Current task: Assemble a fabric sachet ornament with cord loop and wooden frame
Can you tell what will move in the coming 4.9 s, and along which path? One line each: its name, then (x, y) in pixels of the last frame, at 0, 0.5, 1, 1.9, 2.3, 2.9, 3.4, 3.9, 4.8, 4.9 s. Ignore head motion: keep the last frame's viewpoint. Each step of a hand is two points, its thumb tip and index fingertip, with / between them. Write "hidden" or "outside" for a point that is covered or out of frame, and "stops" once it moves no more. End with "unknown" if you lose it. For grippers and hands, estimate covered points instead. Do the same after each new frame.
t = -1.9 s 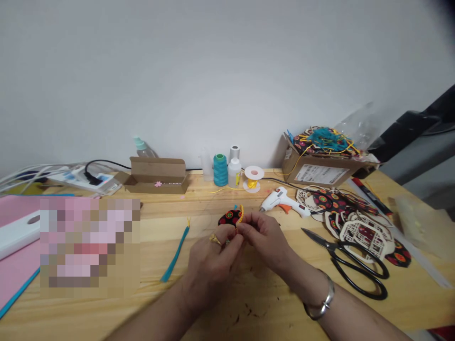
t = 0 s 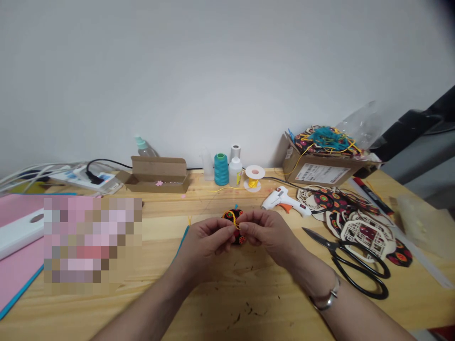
yellow cord loop: (234, 219) (233, 219) (234, 219) (234, 220) (242, 224) (237, 218) (241, 217) stops
left hand: (237, 227)/(236, 234) (235, 225)/(235, 232) (236, 225)/(236, 229) (235, 222)/(236, 229) (245, 236)/(244, 246) (241, 228)/(241, 239) (240, 230)/(243, 239) (240, 229)/(241, 239) (236, 225)/(235, 229) (234, 225)/(234, 227)
right hand: (238, 225)/(237, 225) (241, 223)/(238, 229) (239, 229)/(238, 234) (243, 219)/(239, 234) (240, 224)/(242, 232) (233, 228)/(234, 232) (237, 226)/(239, 231) (235, 230)/(236, 231) (243, 222)/(242, 226) (242, 221)/(242, 226)

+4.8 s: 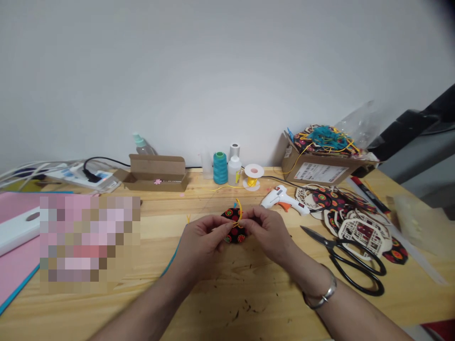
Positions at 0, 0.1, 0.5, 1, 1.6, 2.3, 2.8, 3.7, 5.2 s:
yellow cord loop: (240, 216) (240, 216) (240, 215) (240, 213) (236, 213) (235, 214) (235, 215) (230, 214) (236, 213)
left hand: (235, 223)/(234, 227) (233, 224)/(233, 226) (232, 235)/(239, 235) (235, 232)/(239, 227) (235, 230)/(243, 226) (239, 229)/(242, 231) (240, 228)/(241, 232) (234, 222)/(235, 227) (238, 226)/(238, 236)
right hand: (242, 221)/(241, 225) (241, 220)/(241, 224) (237, 222)/(240, 224) (239, 222)/(240, 225) (238, 224)/(236, 227) (236, 222)/(240, 224) (234, 224)/(240, 226) (239, 221)/(241, 225) (230, 226)/(231, 227)

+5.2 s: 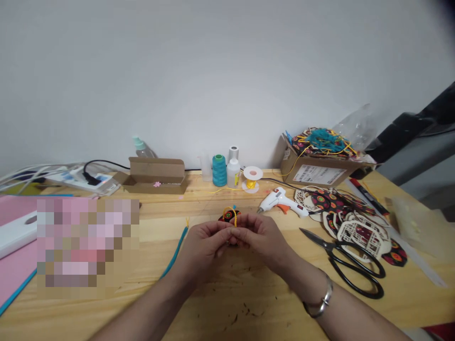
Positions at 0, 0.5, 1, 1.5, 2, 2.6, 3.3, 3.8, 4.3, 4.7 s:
left hand: (237, 228)/(236, 239) (236, 227)/(238, 238) (236, 227)/(239, 232) (236, 227)/(234, 233) (230, 235)/(241, 234) (233, 231)/(241, 226) (235, 233)/(236, 236) (236, 231)/(234, 235) (231, 225)/(230, 227) (232, 226)/(231, 228)
right hand: (228, 229)/(230, 230) (233, 228)/(233, 229) (240, 224)/(236, 230) (241, 224)/(237, 229) (239, 225)/(235, 229) (239, 226)/(234, 230) (237, 228)/(233, 231) (234, 228)/(234, 230) stops

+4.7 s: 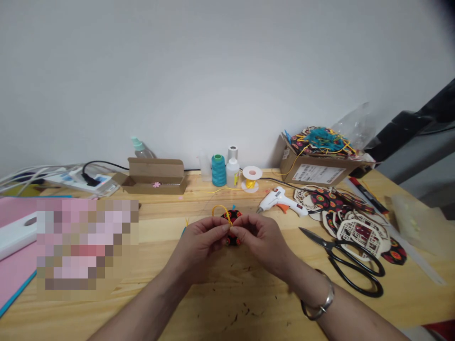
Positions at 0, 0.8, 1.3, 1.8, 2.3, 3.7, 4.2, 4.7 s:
right hand: (232, 228)/(232, 231) (233, 229)/(235, 235) (232, 230)/(230, 234) (234, 229)/(232, 238) (234, 226)/(233, 230) (238, 237)/(231, 227) (237, 237)/(230, 224) (235, 222)/(230, 226)

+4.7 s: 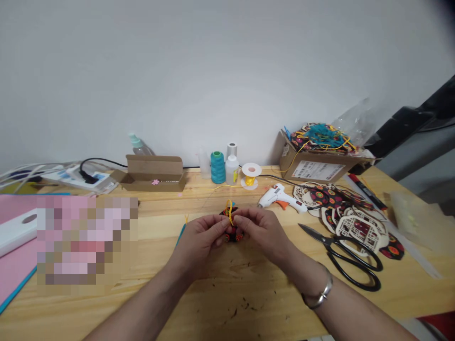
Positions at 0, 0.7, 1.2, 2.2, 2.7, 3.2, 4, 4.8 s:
yellow cord loop: (230, 213) (236, 214) (237, 214) (239, 214) (234, 210) hidden hidden (229, 239)
left hand: (231, 220)/(233, 228) (236, 225)/(237, 233) (233, 223)/(236, 232) (231, 235)/(234, 238) (226, 236)/(241, 219) (227, 242)/(249, 218) (239, 237)/(249, 237) (237, 227)/(238, 234)
right hand: (234, 218)/(229, 222) (232, 225)/(232, 226) (238, 222)/(236, 227) (235, 222)/(237, 225) (235, 228)/(234, 231) unknown

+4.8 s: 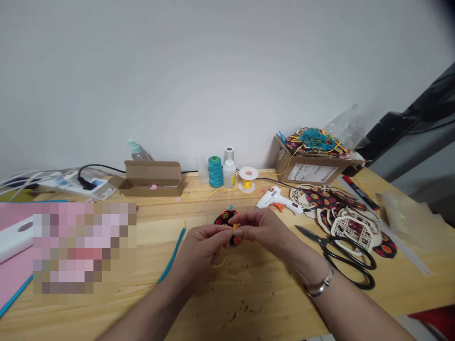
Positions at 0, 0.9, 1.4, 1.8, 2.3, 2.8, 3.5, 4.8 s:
yellow cord loop: (227, 242) (222, 274) (224, 240) (211, 254) (229, 283) (209, 257) (206, 252) (202, 247)
white hot glue gun: (275, 198) (275, 198) (275, 198) (275, 198) (271, 198) (272, 197) (265, 206) (270, 204)
left hand: (235, 230)/(236, 237) (233, 230)/(232, 236) (227, 224)/(227, 231) (224, 224)/(223, 230) (247, 261)/(249, 275) (226, 223)/(226, 229) (224, 220)/(223, 228) (220, 218)/(221, 216)
right hand: (232, 233)/(226, 227) (230, 228)/(233, 232) (247, 208)/(246, 218) (289, 200)/(284, 198) (287, 203)/(281, 206) (287, 207)/(279, 203) (276, 210)/(269, 202) (230, 251)/(236, 218)

